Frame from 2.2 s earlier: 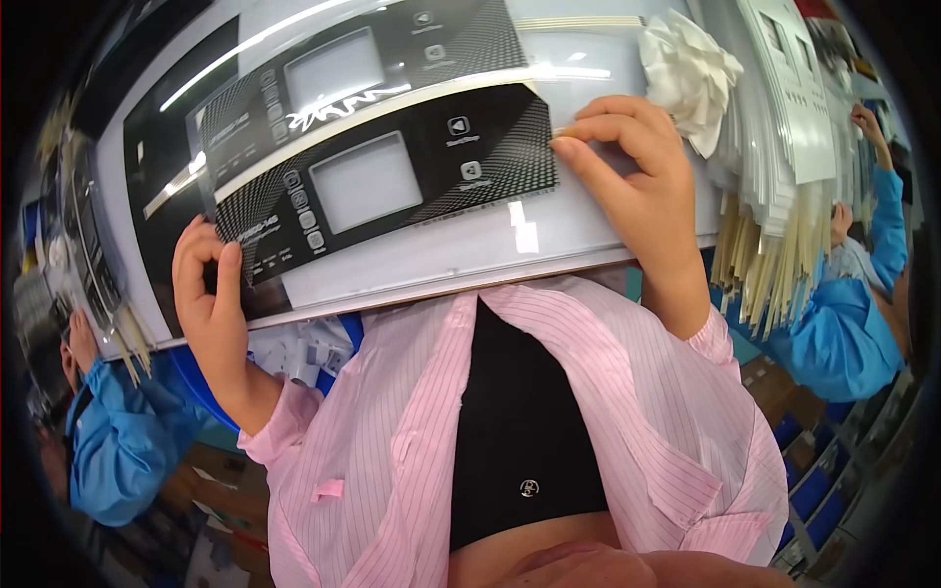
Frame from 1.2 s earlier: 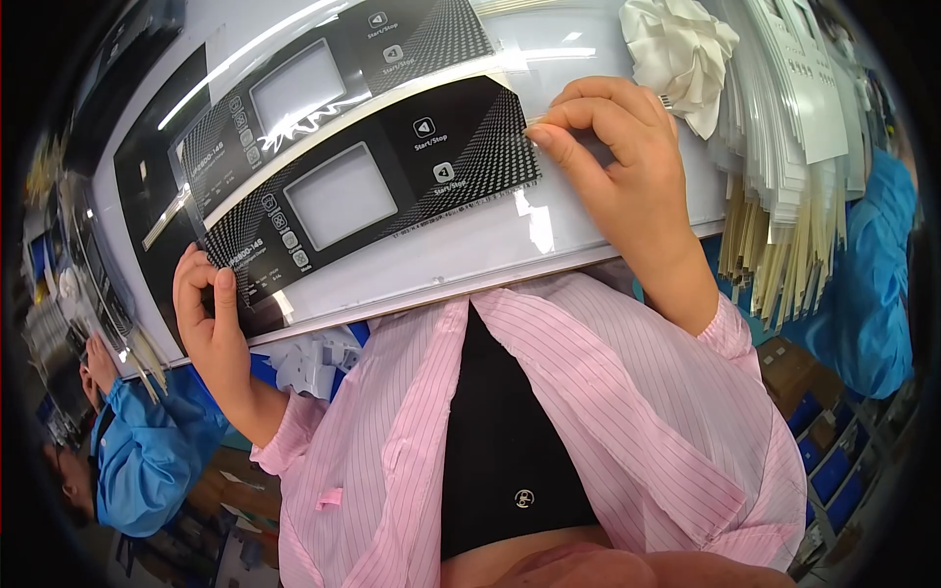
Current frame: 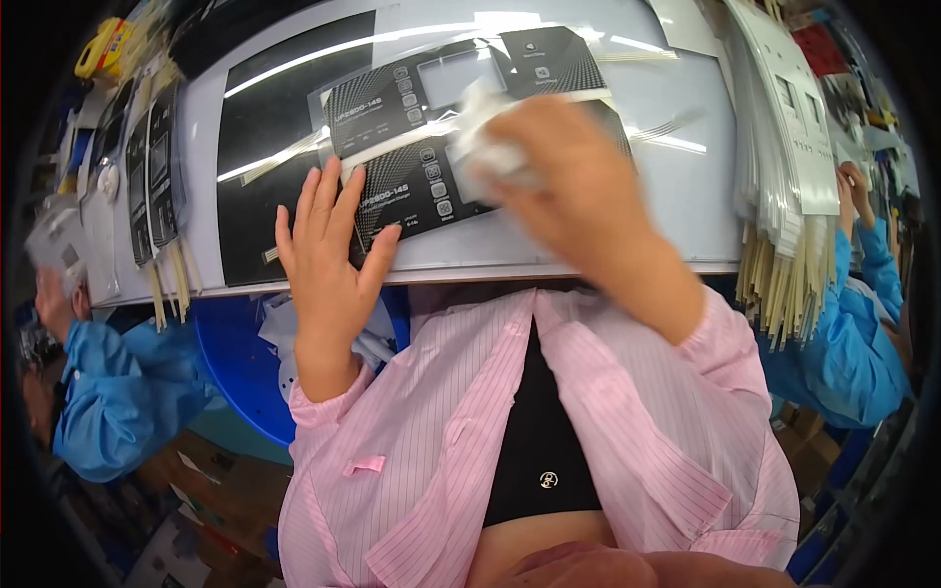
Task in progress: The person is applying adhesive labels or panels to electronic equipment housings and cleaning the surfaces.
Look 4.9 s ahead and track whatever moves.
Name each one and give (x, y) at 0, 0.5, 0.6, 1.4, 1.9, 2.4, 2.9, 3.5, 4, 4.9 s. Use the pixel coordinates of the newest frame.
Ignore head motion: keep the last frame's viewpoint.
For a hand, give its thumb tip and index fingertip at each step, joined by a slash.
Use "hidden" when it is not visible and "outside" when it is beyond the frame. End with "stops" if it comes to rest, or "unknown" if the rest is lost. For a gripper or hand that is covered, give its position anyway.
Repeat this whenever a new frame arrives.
crumpled white cloth: (485, 140) (536, 153) (621, 139) (667, 172) (378, 189) (378, 209) (337, 229) (358, 144) (363, 91) (561, 67)
left hand: (386, 232)/(358, 173) (393, 238)/(351, 174) (390, 244)/(347, 179) (389, 245)/(341, 176) (369, 254)/(321, 173) (374, 258)/(325, 174) (377, 277)/(322, 173) (370, 249)/(338, 183) (371, 254)/(337, 188) (376, 248)/(343, 186)
right hand: (492, 173)/(498, 129) (518, 174)/(548, 155) (606, 116)/(631, 112) (660, 150)/(679, 152) (382, 217)/(395, 192) (387, 235)/(397, 209) (354, 264)/(349, 233) (370, 168)/(370, 142) (338, 85)/(342, 60) (557, 50)/(575, 52)

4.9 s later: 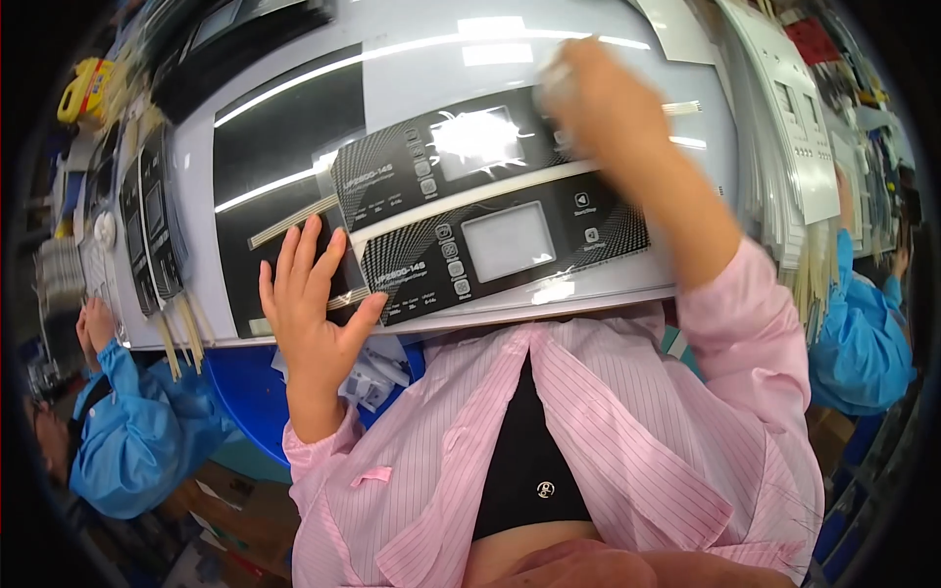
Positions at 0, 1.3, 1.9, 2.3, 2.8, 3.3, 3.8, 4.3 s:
black double control panel sheet: (488, 193) (488, 193) (398, 134) hidden outside stops
crumpled white cloth: (557, 88) (725, 85) stops
left hand: (382, 294)/(341, 234) (352, 290)/(304, 242) (231, 264)/(229, 215) unknown
right hand: (553, 71)/(571, 70) (700, 111)/(737, 84) (663, 281)/(683, 252) (642, 273)/(644, 256) (632, 274)/(639, 256) (714, 291)/(738, 262) (797, 229)/(804, 217) (856, 290)/(855, 273)

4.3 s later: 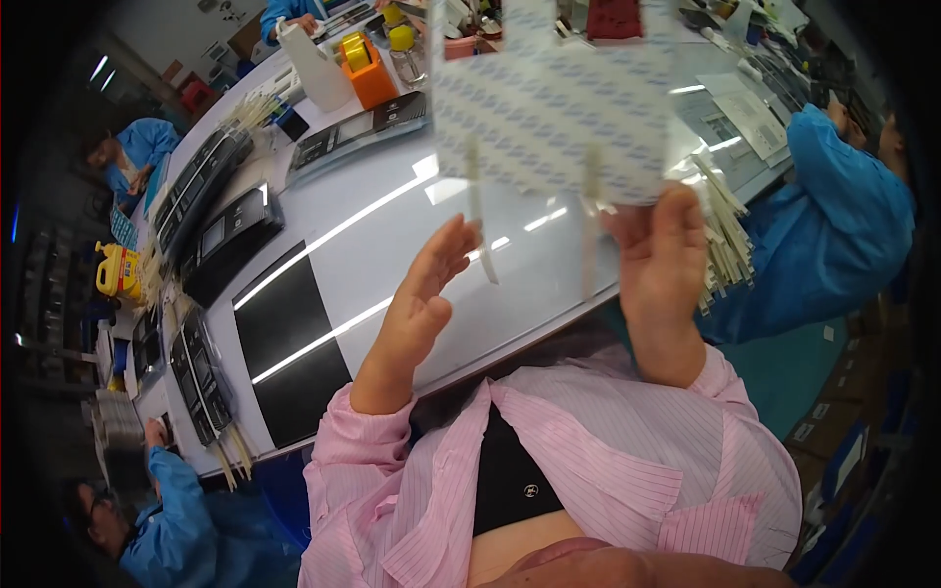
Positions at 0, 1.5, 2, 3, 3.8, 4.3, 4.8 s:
white membrane switch sheet with two windows: (551, 118) (382, 316) stops
white backing paper: hidden (343, 359) (408, 336) (358, 466) hidden hidden hidden
clear plastic film: hidden (344, 353) (407, 333) (352, 366) (375, 307) (409, 255) (408, 249)
left hand: (456, 285)/(457, 223) (294, 359)/(343, 329) (391, 338)/(392, 306) (351, 438)/(360, 450) (345, 358)/(334, 335) unknown
right hand: (671, 199)/(656, 188) (428, 279)/(403, 276) (437, 255)/(421, 239) (412, 304)/(390, 311) (426, 267)/(401, 257) (423, 215)/(410, 208) (420, 216)/(413, 210)

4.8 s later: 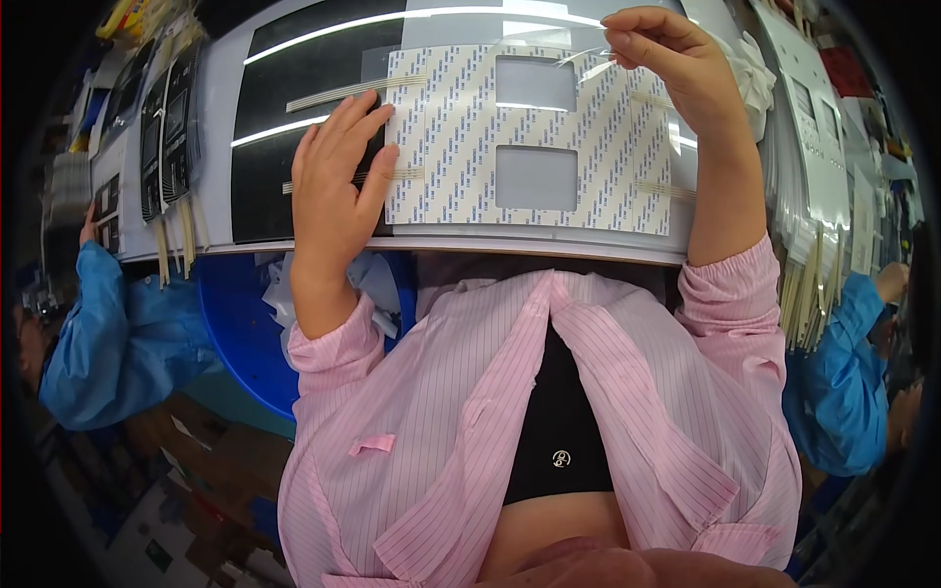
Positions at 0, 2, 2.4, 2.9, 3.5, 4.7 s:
left hand: (390, 149)/(387, 114) (366, 86)/(360, 49) stops
right hand: (621, 41)/(610, 28) (416, 63)/(402, 37) (385, 51)/(382, 43) (380, 55)/(382, 48) (383, 53)/(388, 48) (384, 47)/(387, 41)

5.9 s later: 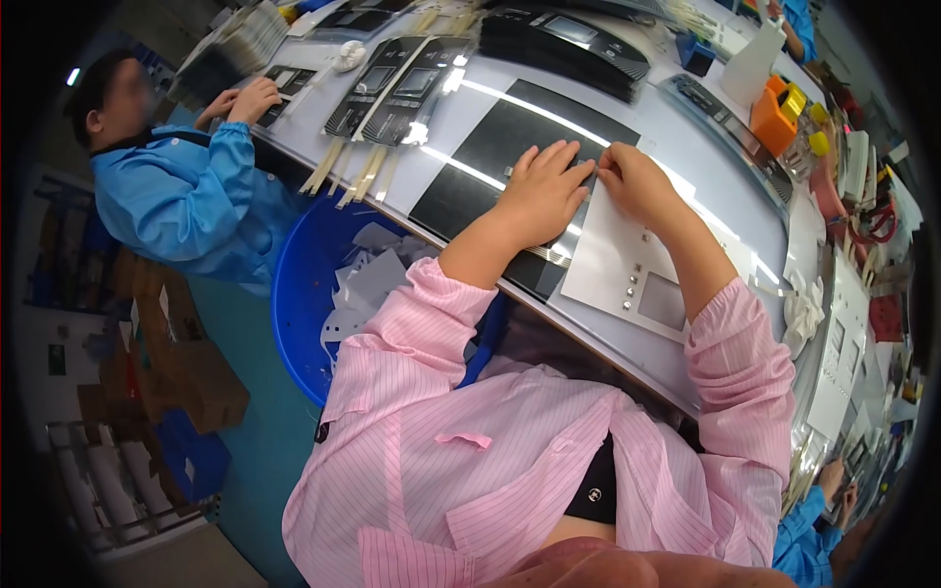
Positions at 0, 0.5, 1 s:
right hand: (601, 171)/(609, 169) (583, 171)/(588, 167) (579, 173)/(581, 169)

